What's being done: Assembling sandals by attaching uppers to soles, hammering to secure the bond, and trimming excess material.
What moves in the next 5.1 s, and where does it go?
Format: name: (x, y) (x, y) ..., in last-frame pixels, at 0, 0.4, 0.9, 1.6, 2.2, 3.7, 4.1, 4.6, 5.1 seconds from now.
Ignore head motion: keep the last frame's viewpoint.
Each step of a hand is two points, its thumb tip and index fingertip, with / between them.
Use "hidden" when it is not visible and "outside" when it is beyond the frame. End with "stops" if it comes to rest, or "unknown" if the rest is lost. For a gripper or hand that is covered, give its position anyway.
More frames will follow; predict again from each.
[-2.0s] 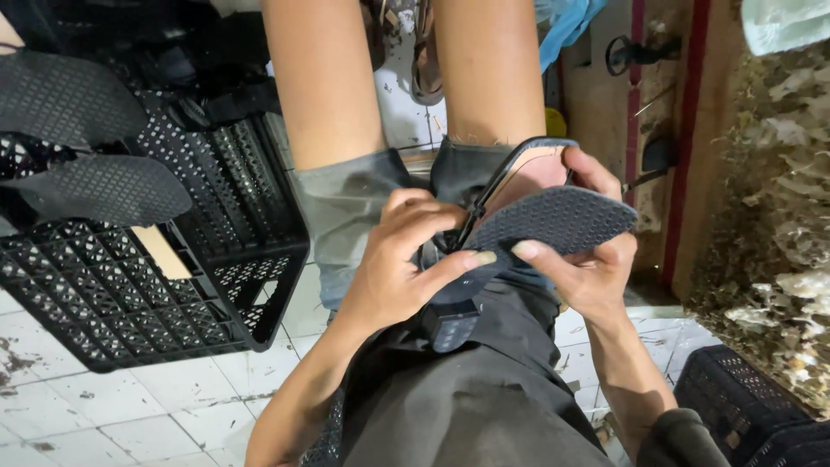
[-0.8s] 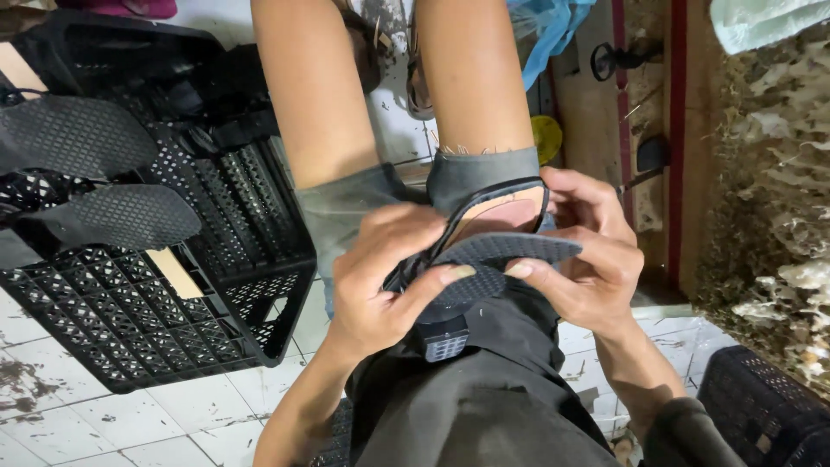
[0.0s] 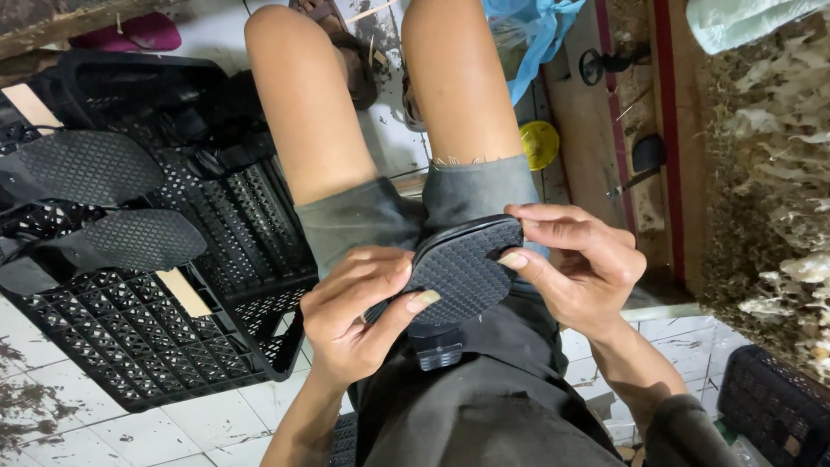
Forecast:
black strappy block-heel sandal: (456, 278) (454, 283) (417, 294) (342, 253) (354, 250) (392, 238) (400, 238) (415, 242) (424, 237)
left hand: (427, 293)/(411, 274) (421, 282)/(411, 261) (396, 243)/(399, 257) (311, 226)/(304, 227) (339, 264)/(327, 236) (394, 265)/(383, 248) (401, 257)/(388, 252) (410, 253)/(397, 252) (414, 250)/(413, 252)
right hand: (503, 257)/(526, 233) (502, 240)/(515, 228) (417, 241)/(416, 219) (392, 243)/(380, 197) (374, 264)/(377, 258) (400, 253)/(410, 263) (416, 250)/(423, 253) (429, 262)/(431, 236) (453, 274)/(453, 225)

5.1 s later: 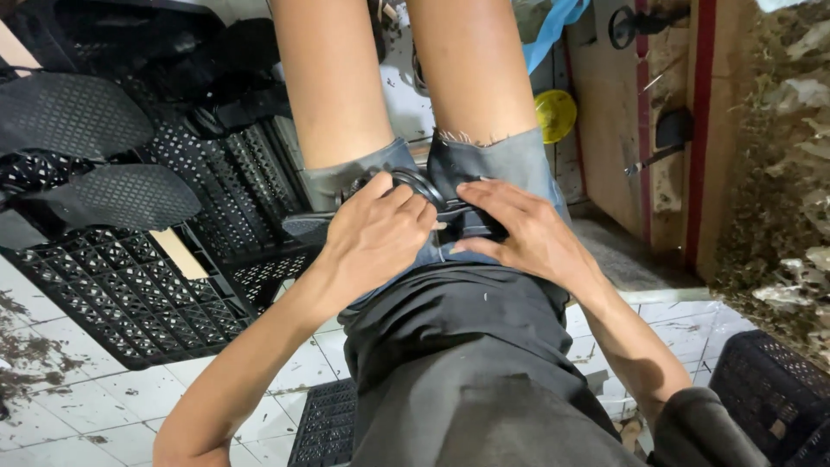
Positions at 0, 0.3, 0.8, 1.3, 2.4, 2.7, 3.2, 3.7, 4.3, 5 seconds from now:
black strappy block-heel sandal: (428, 205) (431, 209) (425, 209) (421, 205) (521, 122) (485, 127) (450, 140) (426, 173) (441, 184) (405, 197)
left hand: (417, 219)/(416, 222) (416, 226)/(415, 229) (416, 230)/(414, 237) (420, 222)/(415, 229) (485, 274)/(445, 217) (415, 238)/(426, 253) (431, 238)/(419, 262) (413, 231)/(397, 250) (432, 225)/(407, 229) (388, 168)/(348, 74)
right hand: (458, 246)/(461, 193) (467, 246)/(469, 197) (455, 243)/(450, 202) (452, 244)/(445, 206) (501, 243)/(498, 190) (474, 276)/(487, 207) (468, 232)/(484, 241) (460, 230)/(490, 223) (455, 214)/(463, 201) (449, 23)/(461, 41)

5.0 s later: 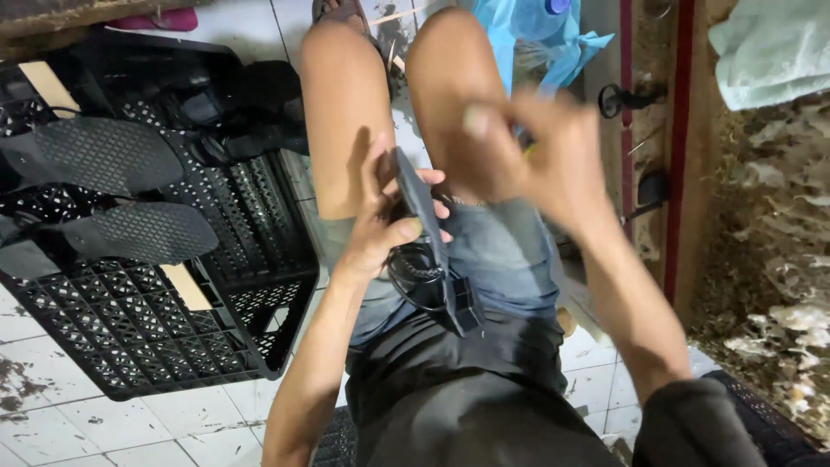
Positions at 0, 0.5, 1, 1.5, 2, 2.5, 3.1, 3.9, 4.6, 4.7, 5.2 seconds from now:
black strappy block-heel sandal: (432, 253) (424, 230) (430, 230) (433, 222) (437, 221) (434, 240) (449, 328) (465, 369) (496, 371) (498, 350) (431, 222)
rusty cobbler's hammer: hidden hidden (540, 201) (554, 226) (554, 209) (576, 247) (650, 390) (644, 389) (692, 407) (640, 404) (535, 343)
left hand: (420, 227)/(385, 141) (424, 206)/(398, 125) (437, 217)/(408, 124) (444, 246)/(408, 128) (444, 244)/(414, 130) (455, 263)/(416, 151) (481, 374)/(468, 272) (483, 401)/(495, 361) (526, 420)/(518, 363) (541, 406)/(537, 346) (465, 313)/(446, 252)
right hand: (487, 116)/(495, 130) (547, 15)/(583, 8) (489, 218)/(495, 192) (495, 237)/(501, 210) (496, 232)/(500, 201) (506, 264)/(512, 232) (563, 402)/(572, 360) (564, 405)/(551, 370) (600, 449)/(602, 359) (552, 438)/(576, 346) (488, 353)/(499, 316)

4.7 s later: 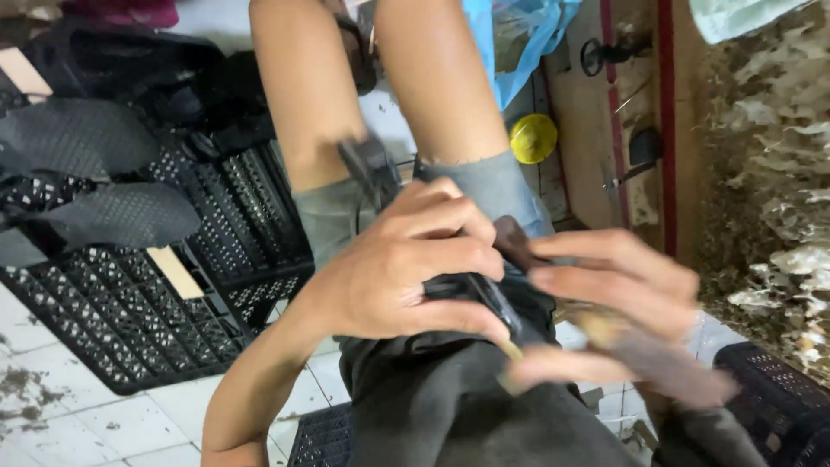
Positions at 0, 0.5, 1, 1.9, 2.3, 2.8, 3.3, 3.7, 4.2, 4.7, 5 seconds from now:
black strappy block-heel sandal: (454, 279) (400, 177) (399, 163) (399, 171) (399, 163) (400, 163) (398, 161) (394, 156) (422, 189) (423, 220) (423, 220)
rusty cobbler's hammer: (603, 324) (505, 284) (523, 231) (495, 205) (529, 234) (527, 225) (506, 176) (459, 123) (513, 262) (526, 230) (493, 186)
left hand: (498, 330)/(494, 274) (439, 266)/(419, 210) (440, 266)/(427, 210) (432, 245)/(433, 215) (434, 242)/(419, 200) (434, 237)/(427, 209) (405, 199)/(433, 204) (407, 194)/(430, 204) (362, 210)/(369, 194) (417, 231)/(395, 120) (416, 231)/(400, 122)
right hand: (518, 369)/(536, 272) (458, 299)/(467, 259) (485, 248)/(481, 233) (453, 229)/(448, 208) (479, 255)/(481, 226) (475, 237)/(479, 214) (448, 197)/(453, 176) (415, 152)/(416, 123) (469, 271)/(476, 248) (480, 247)/(480, 223) (448, 218)/(444, 195)

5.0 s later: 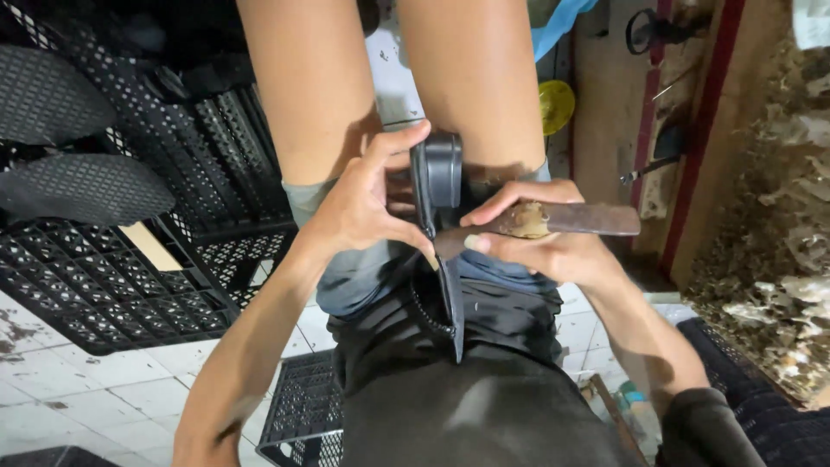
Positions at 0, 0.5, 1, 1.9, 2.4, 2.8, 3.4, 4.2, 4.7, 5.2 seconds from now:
black strappy block-heel sandal: (438, 240) (439, 226) (437, 232) (431, 188) (435, 242) (467, 304) (467, 397) (427, 339) (437, 240) (428, 203)
rusty cobbler's hammer: (528, 221) (537, 209) (532, 207) (559, 138) (707, 222) (756, 456) (645, 447) (785, 461) (558, 222) (525, 196)
left hand: (430, 251)/(421, 120) (422, 244)/(414, 111) (428, 224)/(416, 104) (418, 112)/(424, 92) (475, 283)/(460, 179) (511, 351)/(474, 245) (450, 399)/(460, 326) (401, 314)/(461, 252) (393, 124)/(434, 125) (393, 86)/(421, 85)
right hand: (471, 250)/(469, 222) (478, 231)/(481, 202) (474, 226)/(473, 201) (496, 131)/(496, 107) (549, 222)/(543, 185) (589, 465)/(594, 397) outside/(549, 394) (647, 433)/(621, 373) (488, 218)/(485, 202) (478, 182)/(470, 166)

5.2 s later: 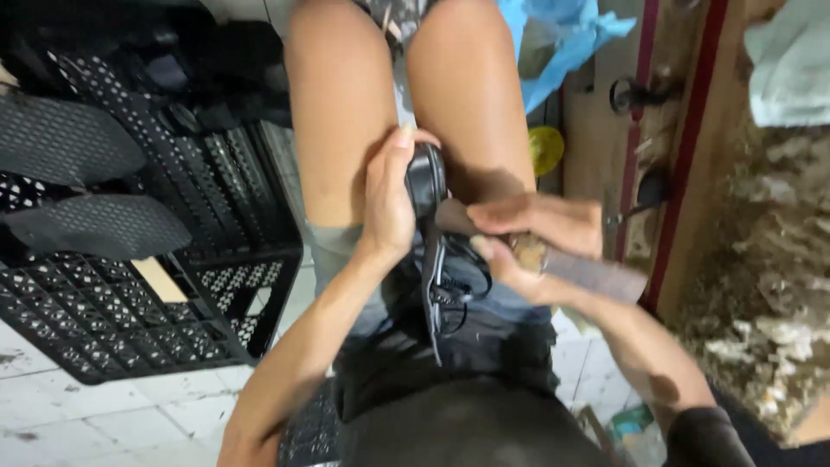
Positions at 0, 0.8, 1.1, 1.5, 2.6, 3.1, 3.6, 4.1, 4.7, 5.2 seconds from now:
black strappy block-heel sandal: (437, 249) (438, 247) (440, 252) (438, 251) (398, 249) (425, 213) (431, 214) (422, 204) (424, 215) (429, 217)
rusty cobbler's hammer: (529, 253) (548, 271) (559, 297) (534, 297) (556, 310) (548, 320) (567, 271) (541, 221) (549, 245) (571, 234)
left hand: (409, 146)/(433, 144) (444, 258)/(430, 147) (446, 266)/(432, 146) (448, 260)/(430, 147) (233, 200)/(280, 186) (427, 241)/(433, 232) (440, 246)/(445, 243) (439, 226)/(439, 221) (433, 233)/(438, 209) (434, 249)/(419, 208)
right hand: (487, 239)/(480, 225) (505, 266)/(499, 253) (513, 283)/(505, 263) (495, 282)/(485, 270) (479, 330)/(526, 281) (505, 321)/(514, 291) (507, 275)/(517, 252) (485, 224)/(490, 206) (495, 248)/(504, 225) (517, 250)/(512, 216)

